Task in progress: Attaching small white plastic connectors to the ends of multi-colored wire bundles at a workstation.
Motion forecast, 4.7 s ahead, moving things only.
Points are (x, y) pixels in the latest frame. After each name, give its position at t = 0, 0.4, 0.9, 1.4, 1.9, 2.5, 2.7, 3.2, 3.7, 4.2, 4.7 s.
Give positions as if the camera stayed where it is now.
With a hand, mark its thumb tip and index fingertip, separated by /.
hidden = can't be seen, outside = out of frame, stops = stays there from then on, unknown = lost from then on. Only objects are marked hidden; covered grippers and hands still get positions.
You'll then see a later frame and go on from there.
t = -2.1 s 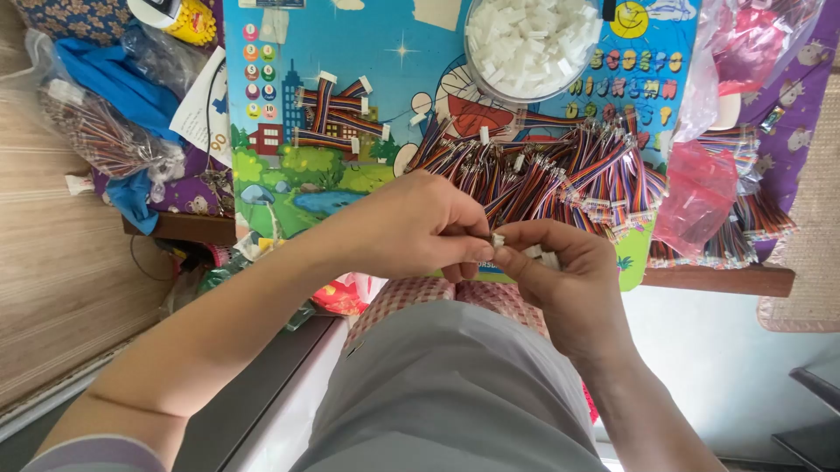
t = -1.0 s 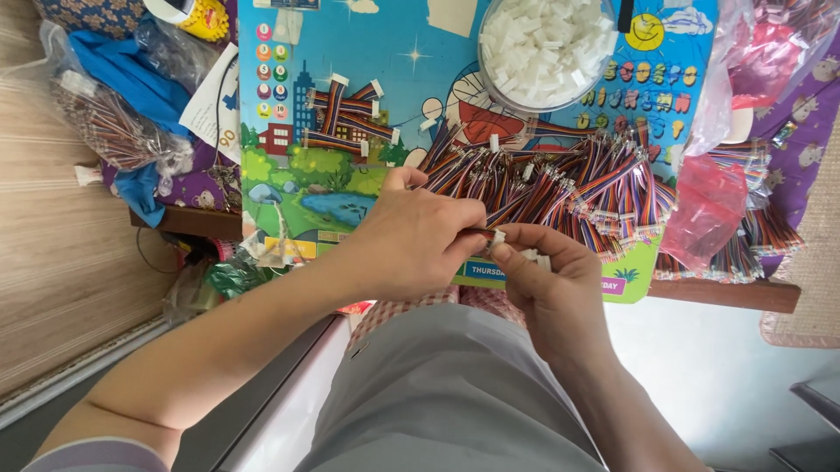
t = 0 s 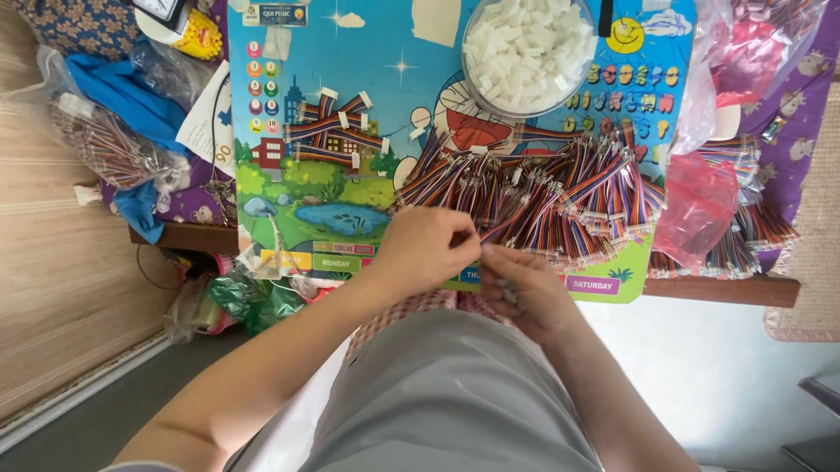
multi-colored wire bundle: (491, 223) (482, 231) (476, 261) (465, 254) (469, 266) (467, 269) (448, 270) (451, 262) (452, 247) (456, 250) (460, 244)
handful of white plastic connectors: (508, 291) (520, 286) (537, 278) (558, 269) (551, 278) (551, 270) (562, 270) (561, 262) (548, 258) (550, 255) (554, 253)
small white plastic connector: hidden hidden hidden hidden (518, 251) (501, 247) (508, 252) (504, 253) (498, 245) stops
left hand: (478, 241)/(471, 255) (491, 248)/(497, 241) (512, 243)/(520, 245) (486, 239)/(501, 239) (498, 272)/(506, 278) (495, 274)/(506, 277) (480, 270)/(484, 275) (481, 268)/(487, 273) (475, 255)/(483, 269) (480, 229)/(480, 258) (488, 233)/(470, 252)
right hand: (486, 252)/(473, 262) (463, 248)/(470, 261) (529, 216)/(513, 215) (540, 239)/(520, 218) (523, 255)/(511, 234) (515, 264)/(499, 241) (518, 265)/(504, 244) (512, 267)/(504, 243) (497, 251)/(501, 237) (497, 253)/(502, 237) (502, 258)/(506, 238)

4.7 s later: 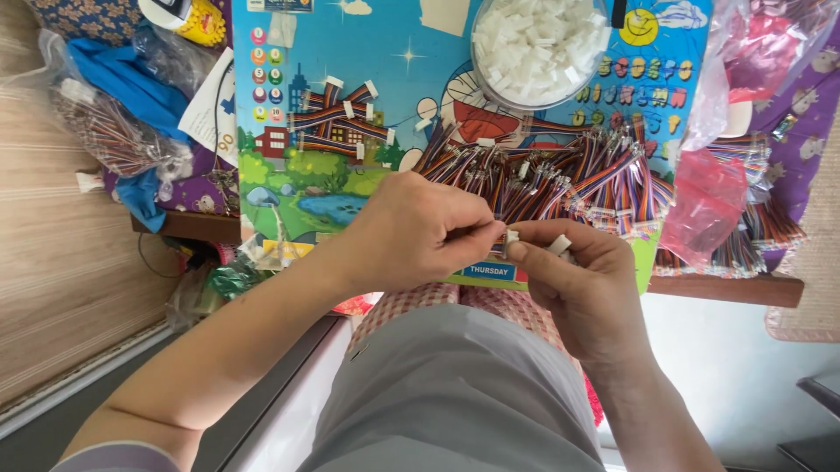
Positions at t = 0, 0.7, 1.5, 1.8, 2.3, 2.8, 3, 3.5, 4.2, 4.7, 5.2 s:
multi-colored wire bundle: (466, 237) (461, 246) (332, 129) stops
multi-colored wire bundle: hidden hidden hidden (453, 202) (466, 219) (473, 211) (480, 249) (477, 276) (478, 265) (462, 276) (461, 275)
handful of white plastic connectors: (560, 249) (548, 263) (537, 248) (529, 267) hidden hidden hidden hidden (558, 292) (574, 303) (578, 310)
small white plastic connector: (511, 240) (499, 248) (360, 115) stops
small white plastic connector: hidden hidden hidden hidden hidden hidden hidden hidden (519, 244) (518, 263) (514, 265)
left hand: (495, 227)/(476, 246) (478, 248)/(471, 268) (447, 203)/(430, 195) (452, 199)/(441, 201) (481, 231)/(474, 208) (483, 187)/(503, 189) (505, 241)/(518, 243) (513, 276)/(516, 283) (505, 273)/(514, 279) (494, 280)/(495, 291) (490, 282)/(493, 289)
right hand: (508, 253)/(512, 233) (493, 258)/(499, 243) (553, 208)/(529, 199) (516, 237)/(502, 227) (475, 251)/(464, 231) (482, 258)/(465, 251) (543, 211)/(518, 201) (516, 222)/(497, 224) (524, 263)/(504, 233) (531, 272)/(517, 251) (524, 275)/(514, 251)

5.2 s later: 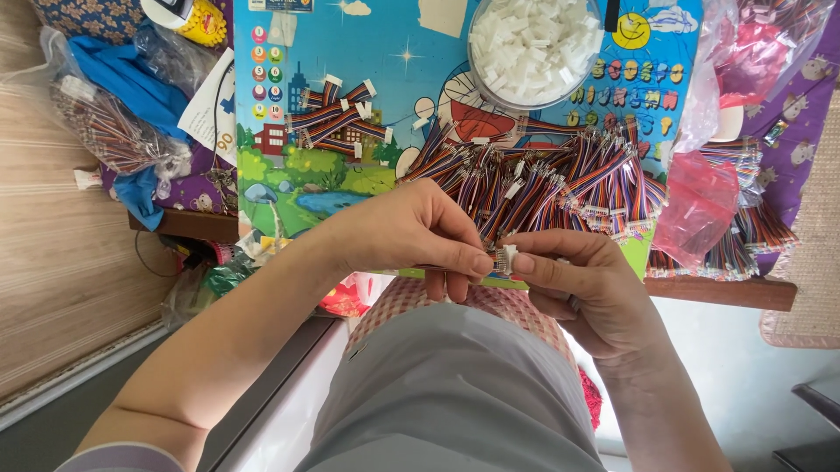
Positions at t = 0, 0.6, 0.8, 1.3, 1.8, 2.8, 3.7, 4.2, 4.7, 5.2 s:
multi-colored wire bundle: (457, 266) (459, 265) (455, 264) (450, 264) (446, 264) (451, 246) (371, 160) (336, 121) stops
multi-colored wire bundle: hidden hidden hidden hidden hidden hidden hidden (505, 225) (490, 223) (485, 240)
handful of white plastic connectors: (572, 302) (566, 304) (558, 305) (550, 306) (560, 274) (544, 273) hidden hidden hidden (551, 257)
small white plastic connector: (509, 258) (510, 262) (506, 265) (505, 266) (504, 267) (495, 249) hidden hidden hidden hidden
left hand: (486, 271)/(488, 279) (489, 274)/(495, 277) (484, 273)/(491, 276) (480, 277)/(491, 279) (477, 270)/(489, 274) (470, 248)/(457, 269) (419, 149)/(421, 146) (498, 239)/(490, 244) (506, 194)/(522, 200) (507, 231)/(515, 232)
right hand: (519, 268)/(510, 244) (519, 271)/(507, 248) (517, 274)/(505, 252) (510, 273)/(497, 255) (507, 279)/(507, 261) (489, 257)/(497, 246) (520, 246)/(521, 251) (504, 246)/(491, 251) (490, 266)/(478, 263) (552, 212)/(510, 190)

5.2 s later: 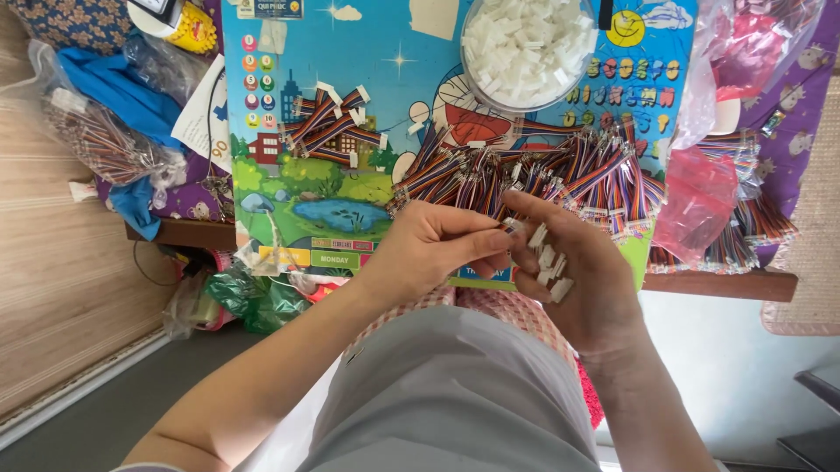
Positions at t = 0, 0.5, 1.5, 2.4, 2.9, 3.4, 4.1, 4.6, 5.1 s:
multi-colored wire bundle: (483, 250) (469, 273) (455, 283) (454, 281) (464, 256) (464, 250) (474, 247) (460, 249) (298, 117)
handful of white plastic connectors: (550, 265) (557, 303) hidden hidden hidden (548, 274) hidden hidden hidden
small white plastic connector: hidden (518, 257) (517, 271) (512, 271) (507, 250) (501, 249) (511, 242) (487, 249) hidden
left hand: (505, 242)/(513, 241) (500, 273)/(511, 278) (487, 284)/(493, 290) (491, 285)/(500, 289) (491, 264)/(498, 275) (478, 258)/(476, 283) (497, 256)/(487, 234) (477, 245)/(478, 247) (396, 150)/(394, 135)
right hand: (550, 220)/(507, 197) (519, 262)/(506, 243) (521, 285)/(513, 262) (518, 286)/(511, 261) (509, 262)/(513, 247) (497, 257)/(501, 247) (515, 253)/(510, 237) (489, 262)/(485, 247) (579, 192)/(594, 196)

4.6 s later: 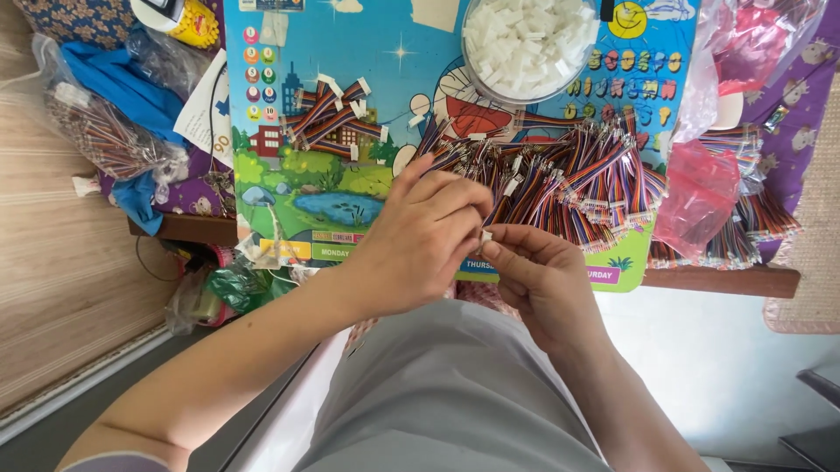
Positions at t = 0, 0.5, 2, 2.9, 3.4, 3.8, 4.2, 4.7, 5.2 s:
multi-colored wire bundle: (457, 231) (297, 104) stops
multi-colored wire bundle: hidden hidden (494, 225) (479, 242) (465, 252) (459, 256) (455, 257) (457, 246) (460, 231)
handful of white plastic connectors: hidden hidden (553, 249) (559, 289) (569, 291) (565, 293) (563, 297) (549, 255) (540, 253)
small white plastic connector: hidden hidden hidden (523, 249) (518, 249) (515, 251) (508, 252) (503, 242) (498, 238)
left hand: (475, 233)/(476, 235) (395, 140)/(394, 125) (506, 219)/(518, 224) (508, 255)/(512, 265) (494, 261)/(499, 271) (491, 262)/(500, 271) (485, 261)/(493, 269) (482, 252)/(486, 264) (484, 244)/(480, 268)
right hand: (488, 250)/(484, 236) (579, 183)/(594, 188) (541, 226)/(521, 201) (517, 252)/(506, 241) (532, 260)/(521, 240) (531, 263)/(520, 243) (518, 264)/(508, 244) (501, 251)/(507, 235) (493, 249)/(500, 236)

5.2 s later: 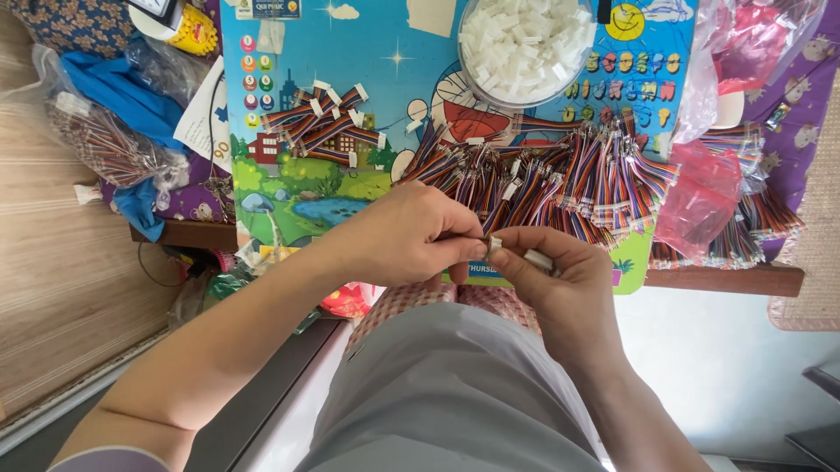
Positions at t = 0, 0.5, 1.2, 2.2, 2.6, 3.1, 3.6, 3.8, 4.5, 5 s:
multi-colored wire bundle: (454, 243) (448, 245) (304, 162) stops
multi-colored wire bundle: hidden hidden hidden (496, 273) (485, 266) (479, 278) (473, 271) (473, 276) (460, 283) (456, 280)
handful of white plastic connectors: (538, 260) (526, 264) hidden hidden (568, 283) (558, 293) (557, 298) (557, 299) hidden hidden
small white plastic connector: (495, 245) (485, 248) (332, 160) stops
small white plastic connector: hidden hidden hidden hidden hidden (515, 256) (512, 258) (512, 261) (512, 272) (508, 273)
left hand: (481, 252)/(477, 276) (473, 247)/(460, 271) (512, 227)/(496, 229) (530, 258)/(542, 268) (523, 253)/(528, 260) (510, 282)/(517, 286) (502, 275)/(512, 282) (503, 279)/(513, 286) (492, 287)/(495, 300) (489, 282)/(495, 294)
right hand: (491, 255)/(498, 242) (480, 258)/(486, 246) (531, 246)/(527, 250) (554, 225)/(527, 222) (555, 222)/(526, 198) (526, 242)/(504, 233) (515, 265)/(509, 244) (521, 260)/(505, 253) (522, 286)/(516, 264) (515, 287)/(512, 262)

